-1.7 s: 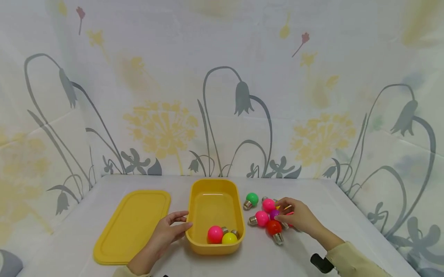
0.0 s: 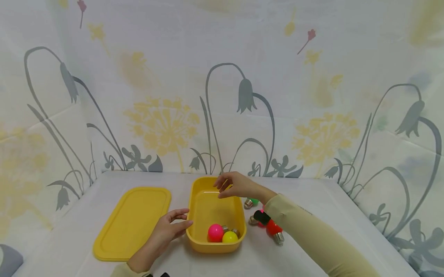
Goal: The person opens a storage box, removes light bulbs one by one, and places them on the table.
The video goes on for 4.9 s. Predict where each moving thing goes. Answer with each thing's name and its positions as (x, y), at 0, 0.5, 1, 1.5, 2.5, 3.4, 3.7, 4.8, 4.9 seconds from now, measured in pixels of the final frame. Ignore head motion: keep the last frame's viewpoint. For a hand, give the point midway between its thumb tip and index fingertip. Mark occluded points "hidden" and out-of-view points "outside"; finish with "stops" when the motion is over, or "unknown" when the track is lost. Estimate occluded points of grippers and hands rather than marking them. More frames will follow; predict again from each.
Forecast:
pink light bulb: (216, 232) (216, 232) (215, 234) (214, 226) (230, 204) (279, 211) (289, 220) (291, 235) (291, 235)
right hand: (219, 192) (208, 211) (214, 229) (214, 224) (233, 202) (280, 207) (289, 215) (290, 227) (290, 224)

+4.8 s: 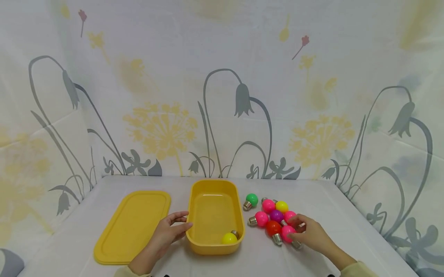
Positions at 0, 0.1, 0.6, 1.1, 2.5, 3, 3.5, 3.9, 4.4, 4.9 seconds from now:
yellow light bulb: (230, 239) (230, 239) (230, 239) (230, 239) (230, 239) (211, 206) (204, 208) (205, 200) (221, 193) (242, 203)
right hand: (289, 228) (289, 224) (278, 211) (258, 200) (214, 191) (214, 195) (208, 205) (210, 197) (225, 192) (247, 202)

